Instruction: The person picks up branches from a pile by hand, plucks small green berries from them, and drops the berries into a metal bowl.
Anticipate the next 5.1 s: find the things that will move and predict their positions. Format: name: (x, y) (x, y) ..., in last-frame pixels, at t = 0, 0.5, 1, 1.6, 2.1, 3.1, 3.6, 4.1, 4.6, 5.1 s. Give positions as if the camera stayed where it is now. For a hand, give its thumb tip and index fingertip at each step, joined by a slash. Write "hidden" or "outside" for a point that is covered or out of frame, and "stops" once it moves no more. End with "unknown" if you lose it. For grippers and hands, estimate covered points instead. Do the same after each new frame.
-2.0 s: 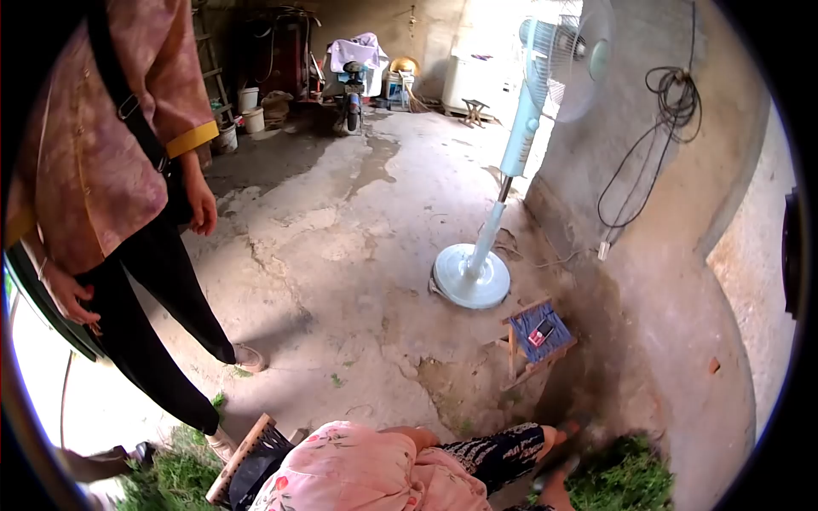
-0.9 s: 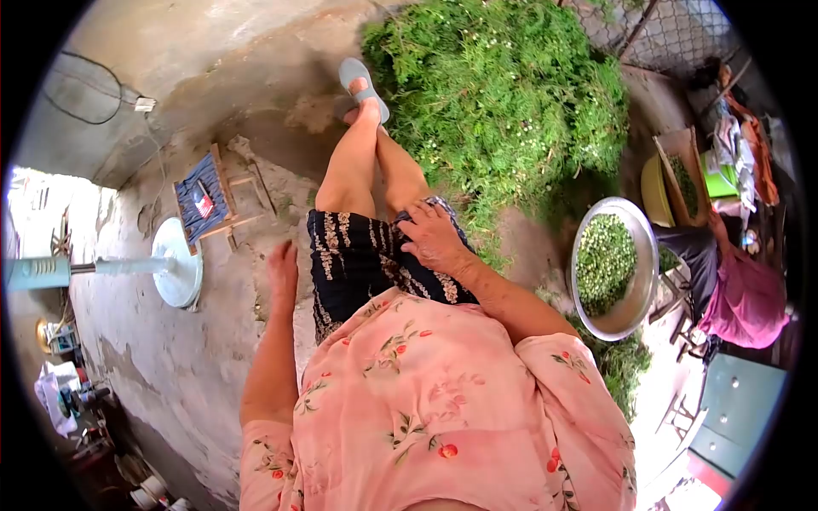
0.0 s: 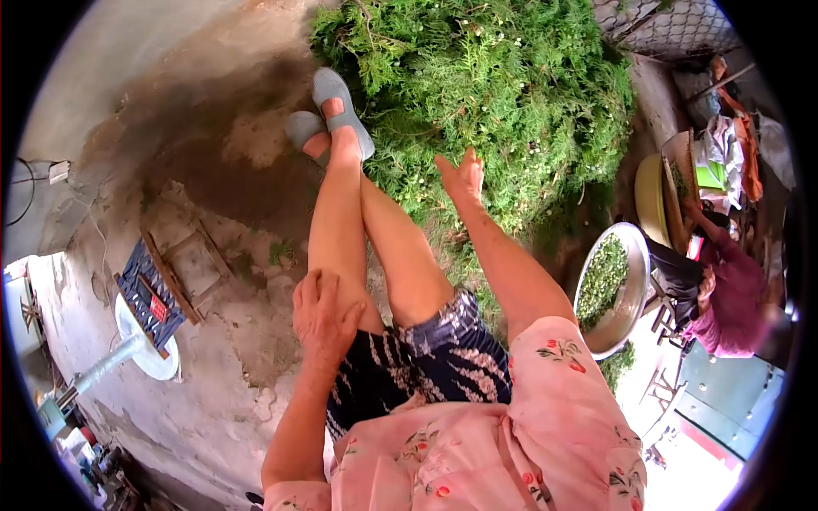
bushy green cypress branch: hidden (474, 82) (493, 67) (503, 154) (506, 230) hidden hidden hidden hidden hidden
thin green cypress sprig: hidden hidden hidden hidden hidden (450, 125) (445, 215) (364, 355) (374, 410) (399, 435)
left hand: (357, 306)/(335, 277) (352, 298)/(331, 268) (352, 295)/(329, 268) (353, 298)/(330, 275) (358, 305)/(334, 282) (356, 297)/(333, 274) (372, 294)/(360, 276) (372, 363)/(375, 327) (379, 414)/(386, 399) (397, 442)/(400, 424)
right hand: (435, 162)/(469, 150) (418, 102)/(470, 73) (478, 100)/(490, 82) (511, 158)/(508, 145) (535, 223)/(530, 199) (430, 123)/(423, 129) (429, 273)/(423, 278) (404, 402)/(408, 398) (491, 359)/(483, 345) (435, 418)/(418, 404)

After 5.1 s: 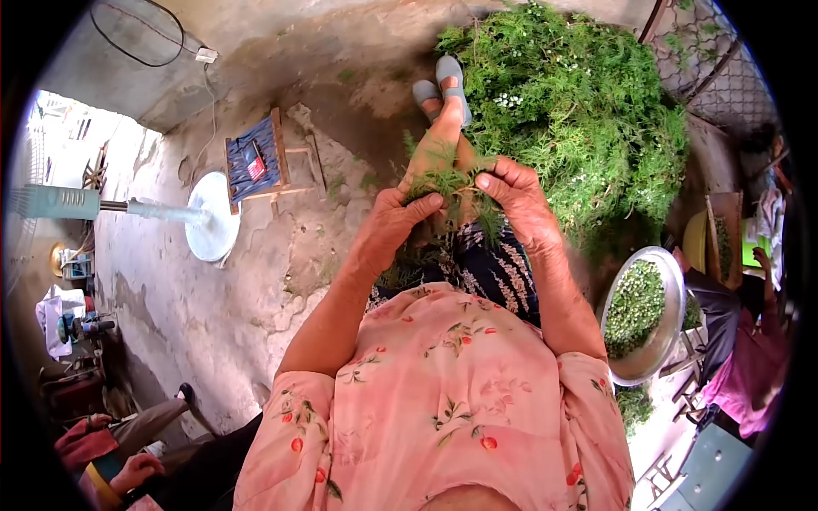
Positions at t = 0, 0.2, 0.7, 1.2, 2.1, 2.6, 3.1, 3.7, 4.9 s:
thin green cypress sprig: (444, 202) (443, 201) (426, 234) (434, 239) (435, 136) (452, 141) (481, 153) hidden hidden
left hand: (441, 199)/(446, 202) (448, 205)/(452, 202) (424, 223)/(425, 228) (438, 239)/(440, 241) (424, 133)/(429, 129) (431, 125)/(452, 128) (477, 152)/(490, 154) (417, 184)/(425, 181) (440, 195)/(448, 188)
right hand: (477, 179)/(468, 167) (479, 180)/(474, 171) (535, 163)/(533, 156) (429, 217)/(420, 209) (661, 295)/(652, 296) (658, 349)/(655, 355) (507, 232)/(521, 196) (566, 354)/(572, 350) (555, 164)/(551, 173)

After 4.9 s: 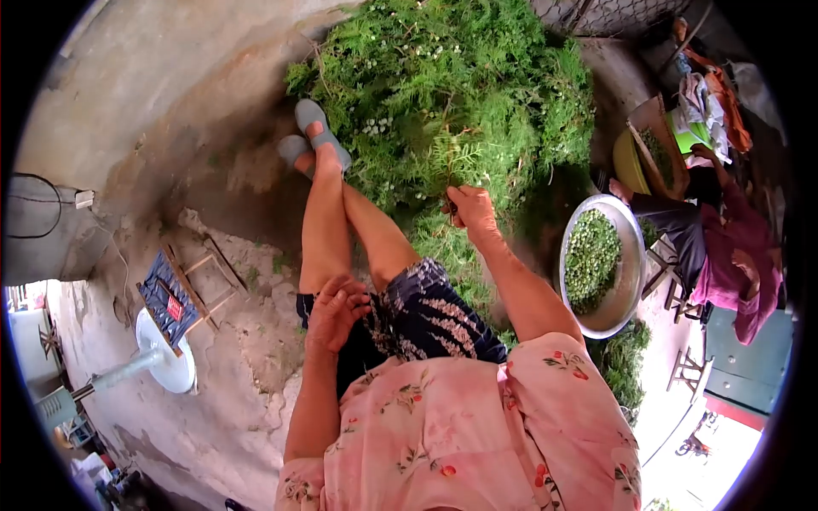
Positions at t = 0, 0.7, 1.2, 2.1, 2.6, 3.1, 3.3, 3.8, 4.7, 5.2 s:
small yellow-green cypress sprig: (455, 162) (366, 269) (366, 349) (295, 352) (298, 356) (320, 381) (334, 366) (357, 334) (268, 331) (294, 349)
left hand: (342, 293)/(347, 275) (373, 292)/(380, 288) (357, 357)/(355, 341) (268, 347)/(281, 341) (265, 334)/(275, 339) (276, 325)/(283, 330) (291, 304)/(301, 309) (306, 266)/(313, 271) (216, 318)/(225, 316) (251, 341)/(257, 328)
right hand: (452, 188)/(451, 200) (384, 305)/(385, 305) (366, 366)/(332, 341) (300, 361)/(297, 353) (301, 365)/(293, 357) (298, 374)/(305, 382) (323, 361)/(328, 373) (378, 378)/(394, 395) (545, 218)/(542, 207) (318, 360)/(306, 345)

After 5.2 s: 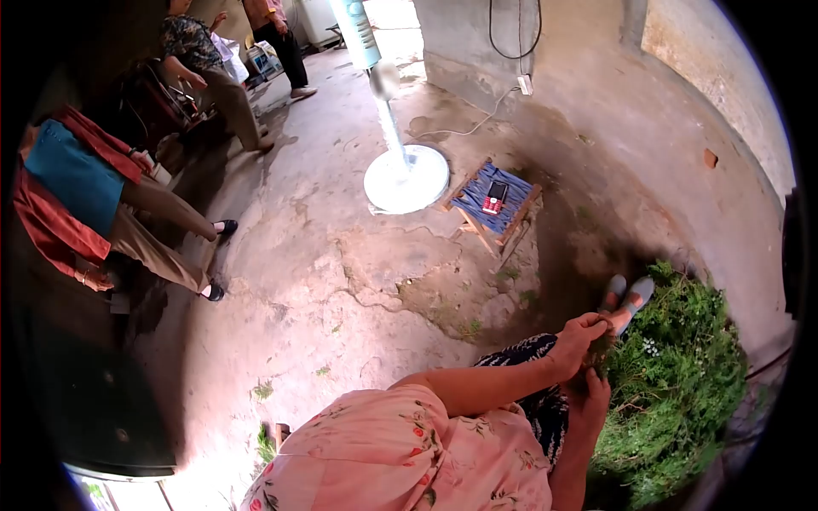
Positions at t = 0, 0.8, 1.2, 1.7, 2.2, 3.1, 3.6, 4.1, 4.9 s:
small yellow-green cypress sprig: (598, 350) (605, 384) (592, 404) (595, 415) (620, 365) hidden hidden hidden hidden
left hand: (604, 320)/(610, 323) (586, 389)/(586, 382) (572, 395)/(574, 391) (572, 400)/(575, 401) (612, 365)/(608, 368) (574, 396)/(574, 390) (535, 409)/(539, 404) (561, 456)/(598, 469) (574, 378)/(582, 364)
right hand: (595, 368)/(592, 357) (596, 385)/(596, 397) (583, 407)/(579, 406) (584, 432)/(581, 432) outside (581, 499)/(587, 495) (624, 345)/(629, 335) (574, 401)/(586, 395) (562, 432)/(580, 418)

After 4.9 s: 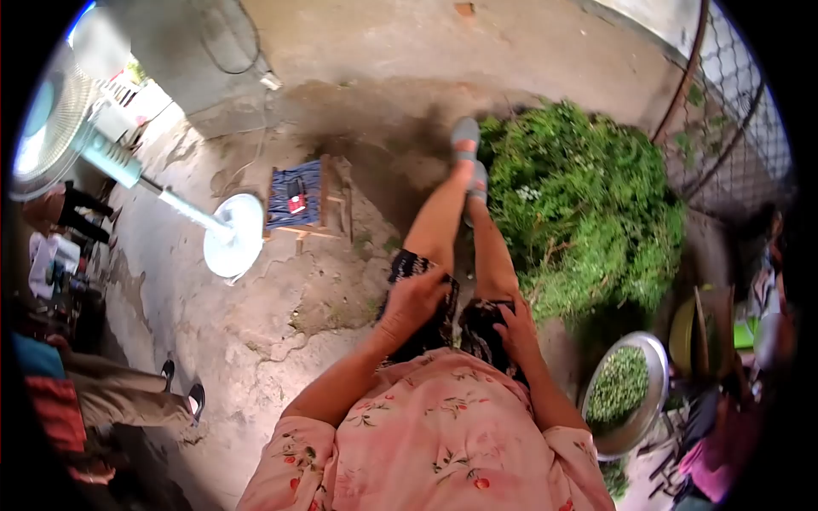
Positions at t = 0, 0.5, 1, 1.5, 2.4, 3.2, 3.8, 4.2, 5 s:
large forked cypress branch: hidden hidden (581, 196) (582, 188) (585, 223) (414, 194) (371, 226) (385, 208) (432, 238)
left hand: (446, 288)/(442, 271) (429, 263)/(426, 255) (427, 251)/(425, 246) (417, 260)/(417, 253) (413, 271)/(412, 272) (399, 269)/(401, 259) (391, 236)/(399, 225) (395, 241)/(402, 236) (389, 269)/(398, 240)
right hand: (498, 328)/(501, 306) (540, 284)/(541, 278) (567, 200)/(568, 201) (574, 200)/(579, 201) (593, 226)/(595, 222) (420, 289)/(425, 275) (407, 302)/(406, 286) (454, 293)/(453, 284) (458, 234)/(445, 228)

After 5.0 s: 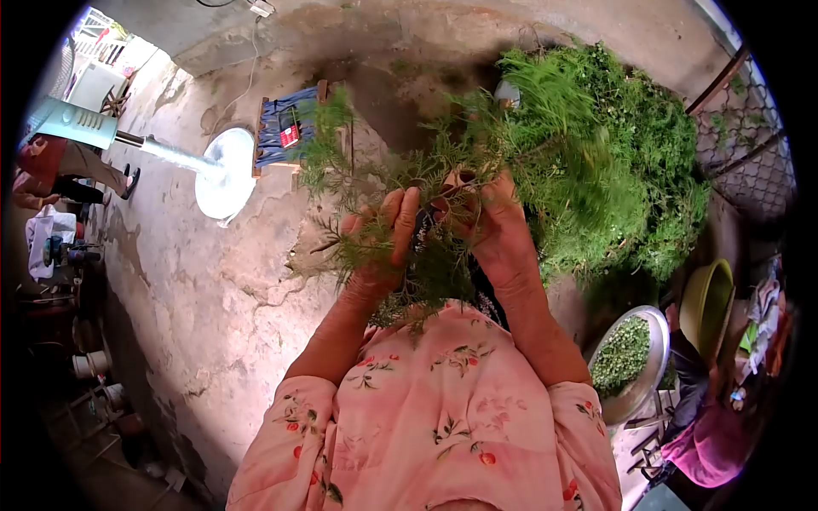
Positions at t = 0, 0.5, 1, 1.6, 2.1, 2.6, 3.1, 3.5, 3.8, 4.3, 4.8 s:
large forked cypress branch: (454, 192) (458, 193) (455, 185) (432, 226) (451, 218) (447, 225) (450, 233) (452, 242) (445, 242) (441, 248) (401, 238)
left hand: (396, 226)/(411, 191) (425, 238)/(449, 210) (389, 222)/(391, 204) (433, 188)/(432, 191) (408, 184)/(403, 175) (464, 211)/(462, 198) (437, 223)/(438, 206) (440, 232)/(438, 214) (438, 228)/(434, 214) (446, 229)/(446, 225) (414, 214)/(409, 207)
right hand: (488, 190)/(471, 179) (495, 198)/(492, 183) (498, 200)/(497, 187) (448, 231)/(441, 220) (435, 227)/(427, 218) (420, 245)/(411, 230) (536, 201)/(508, 194) (506, 206)/(481, 198) (481, 212)/(474, 206) (533, 192)/(530, 195) (489, 218)/(473, 209)

